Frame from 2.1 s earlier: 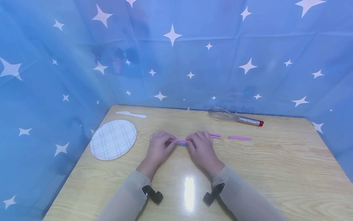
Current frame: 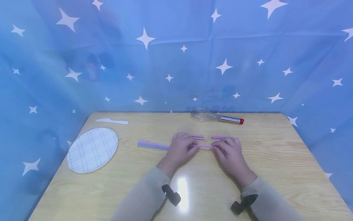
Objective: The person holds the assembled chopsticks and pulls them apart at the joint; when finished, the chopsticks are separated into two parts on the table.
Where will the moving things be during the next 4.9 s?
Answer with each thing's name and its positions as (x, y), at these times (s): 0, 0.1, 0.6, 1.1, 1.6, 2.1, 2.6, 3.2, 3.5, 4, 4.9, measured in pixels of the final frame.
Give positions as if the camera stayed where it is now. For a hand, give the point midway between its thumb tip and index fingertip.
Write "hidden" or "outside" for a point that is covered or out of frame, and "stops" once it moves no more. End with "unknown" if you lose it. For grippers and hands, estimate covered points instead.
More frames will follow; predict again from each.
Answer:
pink chopstick tip half: (212, 146) (213, 146) (217, 145) (219, 145) (221, 143) (221, 141) stops
left hand: (204, 146) (203, 145) (202, 144) (201, 144) (201, 143) (199, 140) (199, 139) (198, 138) (201, 136) (194, 134) (179, 137)
right hand: (217, 148) (217, 147) (218, 146) (219, 145) (222, 143) (223, 141) (226, 141) (228, 139) (224, 138) (206, 139) (179, 142)

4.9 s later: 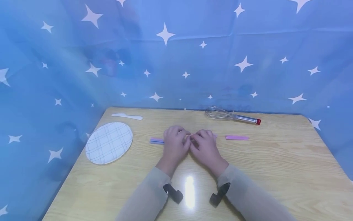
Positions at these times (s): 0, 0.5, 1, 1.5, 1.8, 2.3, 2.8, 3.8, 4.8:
pink chopstick handle half: (161, 140) (161, 140) (163, 143) (164, 143) (164, 144) (166, 142) (165, 140) (173, 142) (196, 149)
pink chopstick tip half: (179, 143) (179, 143) (181, 144) (182, 144) (182, 144) (182, 142) (184, 140) (192, 143) (216, 151)
left hand: (194, 135) (173, 137) (172, 143) (173, 144) (173, 144) (173, 141) (172, 140) (174, 141) (195, 147)
right hand: (193, 141) (185, 144) (186, 144) (187, 145) (187, 145) (187, 141) (189, 141) (198, 144) (221, 152)

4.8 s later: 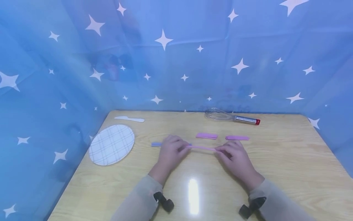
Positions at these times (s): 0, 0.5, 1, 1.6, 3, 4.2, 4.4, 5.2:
pink chopstick handle half: (194, 147) (204, 149) (212, 147) (212, 143) (209, 141) (206, 140) stops
pink chopstick tip half: (215, 150) (226, 152) (234, 149) (234, 145) (237, 143) stops
left hand: (194, 147) (204, 149) (213, 146) (212, 142) (208, 139) (206, 139) (207, 140) (208, 141)
right hand: (220, 152) (232, 154) (242, 151) (246, 147) (249, 143) stops

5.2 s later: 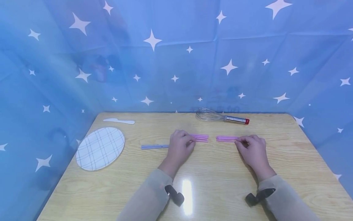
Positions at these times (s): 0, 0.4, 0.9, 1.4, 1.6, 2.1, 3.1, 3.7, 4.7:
left hand: (200, 141) (204, 145) (201, 143) (200, 147) (193, 147) (171, 144) (164, 145) stops
right hand: (242, 141) (239, 141) (233, 139) (219, 139) (211, 138) (192, 140) (176, 145) (176, 147) (177, 148)

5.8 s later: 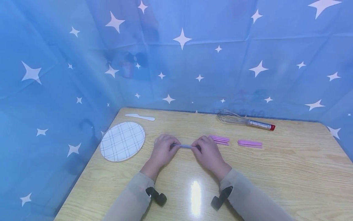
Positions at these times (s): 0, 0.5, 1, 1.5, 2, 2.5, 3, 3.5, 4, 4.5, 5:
blue chopstick handle half: (177, 145) (178, 145) (178, 141) (179, 142) (181, 144) (188, 147) (196, 149) (207, 149) (218, 148) (220, 145) (220, 143)
blue chopstick tip half: (192, 147) (192, 146) (195, 143) (196, 144) (201, 146) (210, 149) (229, 151) (248, 150) (253, 150) stops
left hand: (185, 146) (185, 146) (183, 141) (182, 142) (184, 145) (189, 148) (199, 151) (210, 149) (222, 147) (223, 144) (223, 143)
right hand: (196, 148) (196, 148) (199, 145) (201, 145) (206, 147) (219, 150) (236, 152) (254, 152) (261, 150) stops

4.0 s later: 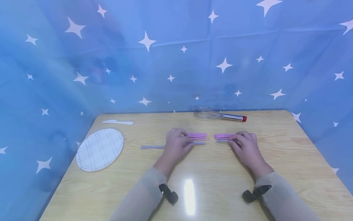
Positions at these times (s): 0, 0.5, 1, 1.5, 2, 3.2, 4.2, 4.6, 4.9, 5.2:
left hand: (198, 143) (199, 140) (199, 138) (197, 136) (197, 136) (187, 134) (161, 149) stops
right hand: (234, 141) (232, 142) (233, 141) (235, 139) (235, 140) (203, 147) (169, 148) (170, 150) (172, 149) (172, 148)

